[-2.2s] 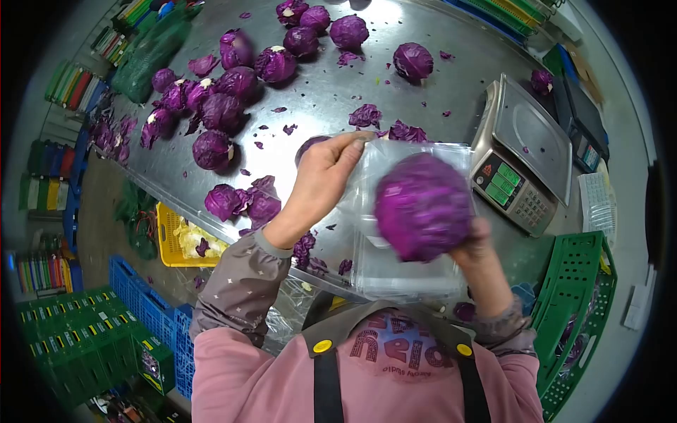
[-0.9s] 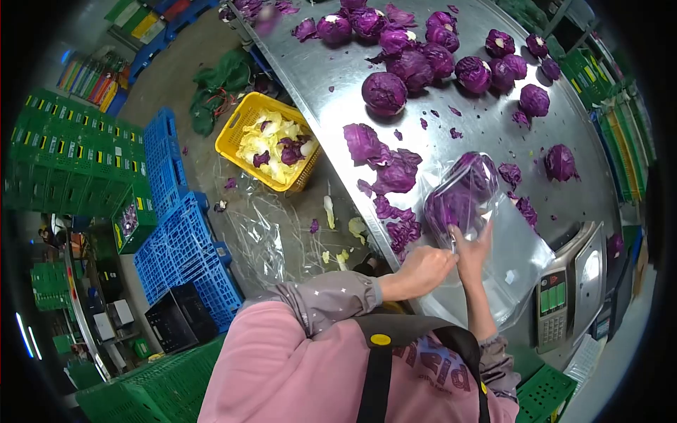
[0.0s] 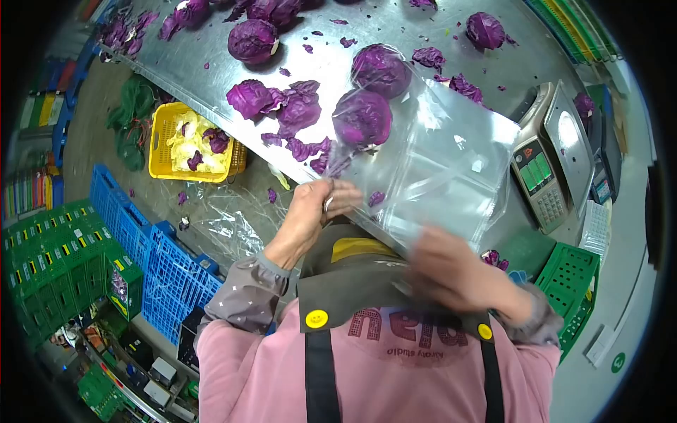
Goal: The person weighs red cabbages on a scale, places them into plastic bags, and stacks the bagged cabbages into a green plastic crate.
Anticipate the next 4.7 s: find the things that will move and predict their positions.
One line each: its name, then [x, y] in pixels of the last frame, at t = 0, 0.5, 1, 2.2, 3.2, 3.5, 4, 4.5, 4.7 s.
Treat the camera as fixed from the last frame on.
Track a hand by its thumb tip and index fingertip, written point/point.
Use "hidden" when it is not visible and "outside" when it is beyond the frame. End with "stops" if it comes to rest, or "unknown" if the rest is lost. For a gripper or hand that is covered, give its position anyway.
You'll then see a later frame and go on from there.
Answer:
red cabbage: [362, 117] [362, 117] [356, 115] [357, 111] [575, 366] [546, 363] hidden hidden hidden
red cabbage: [381, 71] [381, 71] [387, 75] [383, 70] [557, 384] [525, 383] hidden hidden hidden
clear plastic bag: [365, 114] [374, 122] [372, 104] [375, 92] [571, 370] [536, 369] [552, 353] hidden hidden
left hand: [332, 183]/[352, 188] [321, 177]/[300, 132] [310, 125]/[332, 126] [358, 138]/[350, 84] [598, 351]/[591, 344] [563, 367]/[554, 361] [553, 351]/[557, 347] [425, 92]/[421, 59] [274, 27]/[235, 18]
right hand: [426, 289]/[423, 274] [486, 238]/[493, 215] [418, 115]/[423, 117] [401, 61]/[386, 53] [557, 393]/[561, 384] [532, 386]/[520, 377] [537, 367]/[538, 370] [543, 278]/[547, 269] [519, 232]/[521, 220]

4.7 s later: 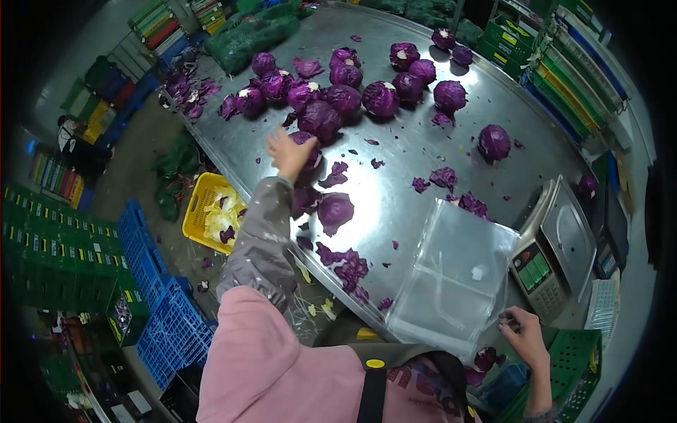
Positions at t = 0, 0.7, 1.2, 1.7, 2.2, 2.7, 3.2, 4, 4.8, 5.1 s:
red cabbage: [304, 151] [481, 213] [577, 249] [572, 242] [572, 242] [572, 242] [572, 242] [572, 242] [576, 246] [540, 255]
red cabbage: [380, 99] [380, 99] [388, 101] [464, 179] [518, 339] [499, 369] [453, 361] [440, 230] [406, 213] [406, 213]
clear plastic bag: hidden hidden hidden hidden [462, 288] [460, 295] [466, 286] [491, 258] [445, 179] [439, 230]
left hand: [319, 144]/[288, 127] [424, 152]/[423, 124] [392, 108]/[387, 79] [467, 169]/[469, 142] [445, 314]/[460, 305] [427, 318]/[440, 310] [452, 312]/[455, 310] [474, 198]/[483, 201] [437, 133]/[439, 141] [454, 193]/[451, 204]
right hand: [502, 328]/[506, 318] [513, 205]/[485, 193] [578, 241]/[593, 246] [504, 216]/[520, 192] [538, 348]/[526, 332] [521, 380]/[513, 363] [500, 372]/[489, 347] [495, 276]/[526, 244] [581, 239]/[586, 238] [567, 268]/[546, 243]

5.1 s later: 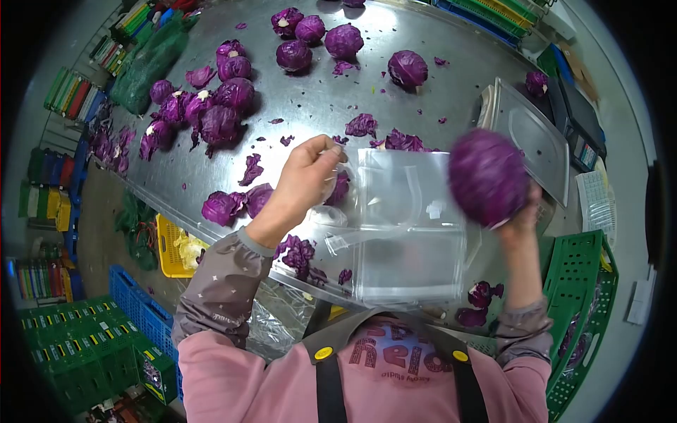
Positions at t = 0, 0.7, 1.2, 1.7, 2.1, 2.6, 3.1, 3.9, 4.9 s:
red cabbage: [488, 178] [346, 228] [311, 207] [324, 191] [328, 184] [309, 213] [309, 211] [312, 216] [312, 216]
clear plastic bag: [338, 196] [330, 219] [303, 216] [314, 193] [318, 191] [305, 218] [316, 206] [313, 235] [319, 225]
left hand: [341, 148]/[343, 161] [334, 266]/[324, 254] [302, 265]/[301, 264] [327, 251]/[323, 254] [321, 252]/[319, 254] [302, 288]/[305, 289] [263, 305]/[266, 303] [309, 286]/[325, 290] [296, 258]/[310, 247]
right hand: [530, 184]/[496, 159] [360, 213]/[348, 218] [330, 187]/[312, 192] [338, 183]/[340, 177] [348, 197]/[346, 196] [319, 216]/[330, 198] [316, 229]/[323, 208] [323, 299]/[321, 289] [371, 230]/[362, 217]

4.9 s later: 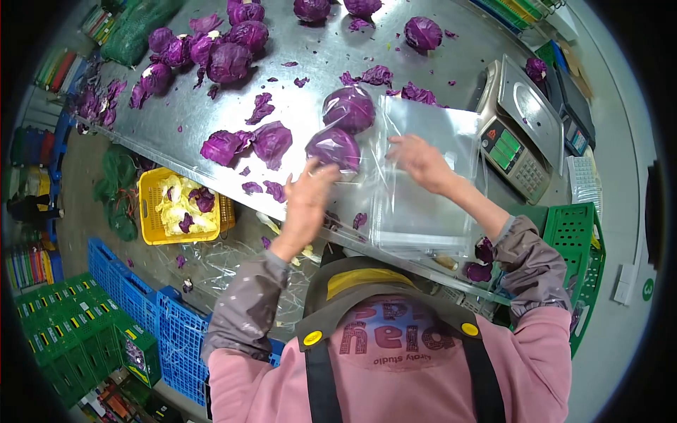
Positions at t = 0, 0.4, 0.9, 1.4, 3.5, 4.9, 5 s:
red cabbage: [333, 152] [326, 194] [335, 191] [338, 196] hidden hidden hidden
red cabbage: [349, 109] [386, 216] [363, 146] [366, 147] [552, 361] hidden hidden
clear plastic bag: [349, 153] [363, 168] [355, 172] [350, 171] [551, 355] hidden hidden
left hand: [323, 188]/[339, 176] [243, 94]/[273, 99] [292, 186]/[308, 198] [303, 188]/[298, 180] [543, 351]/[550, 347] [321, 8]/outside [323, 1]/outside
right hand: [401, 162]/[392, 149] [451, 63]/[425, 79] [412, 154]/[405, 166] [396, 150]/[402, 152] [558, 363]/[558, 366] [439, 56]/[443, 29] [429, 43]/[438, 18]

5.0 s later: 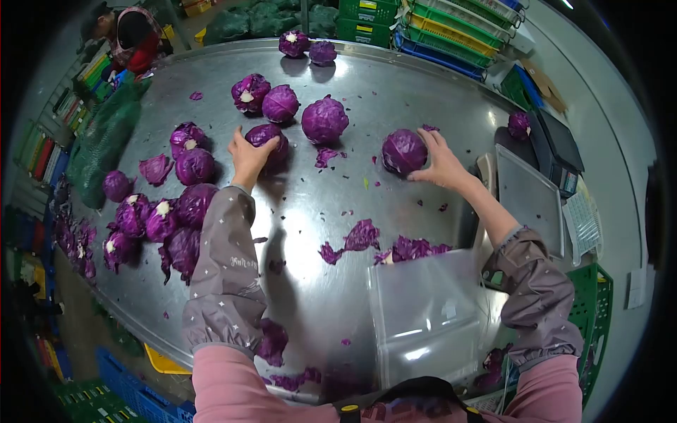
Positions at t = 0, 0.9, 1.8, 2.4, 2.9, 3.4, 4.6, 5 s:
red cabbage: [267, 146] [510, 208] [520, 213] [520, 213] [520, 213] [520, 213] hidden [512, 283]
red cabbage: [404, 151] [545, 222] [549, 230] [566, 242] [463, 369] [405, 375] outside outside
clear plastic bag: hidden hidden [441, 336] [444, 331] [457, 341] [408, 377] [364, 399] [368, 398]
left hand: [276, 140]/[238, 127] [523, 209]/[493, 171] [425, 375]/[432, 366] [425, 353]/[428, 349] [447, 366]/[447, 357] [398, 369]/[410, 358] [365, 391]/[370, 378] [365, 386]/[368, 373]
right hand: [415, 176]/[420, 131] [549, 225]/[561, 212] [572, 229]/[578, 212] [579, 245]/[570, 226] [490, 363]/[470, 349] [440, 360]/[472, 320] [494, 234]/[501, 196] [458, 328]/[441, 291]

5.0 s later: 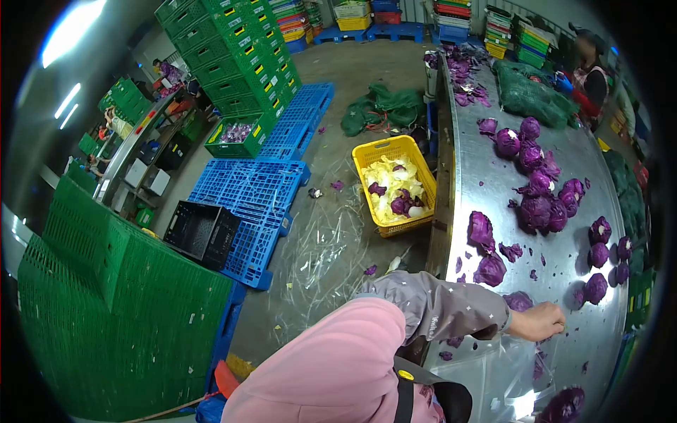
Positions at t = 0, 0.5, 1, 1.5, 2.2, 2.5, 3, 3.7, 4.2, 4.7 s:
red cabbage: [564, 407] [533, 358] [527, 361] [516, 337] [516, 324] [516, 321] [497, 311] [489, 304] stops
clear plastic bag: [518, 344] [515, 337] [519, 331] [516, 327] [524, 325] [523, 324] [505, 315] [504, 310] [498, 304] [496, 306]
left hand: [557, 329]/[554, 331] [551, 332]/[547, 335] [541, 357]/[537, 355] [484, 331]/[487, 323] [507, 336]/[504, 333] [493, 350]/[492, 345] [461, 349]/[460, 344] [461, 323]/[462, 336] [459, 321]/[462, 330] [442, 303]/[448, 278]
right hand: [552, 383]/[550, 376] [531, 358]/[554, 343] [512, 358]/[530, 346] [532, 338]/[521, 330] [524, 321]/[528, 315] [516, 329]/[524, 324] [499, 323]/[514, 319] [450, 333]/[459, 330] [454, 332]/[464, 329] outside

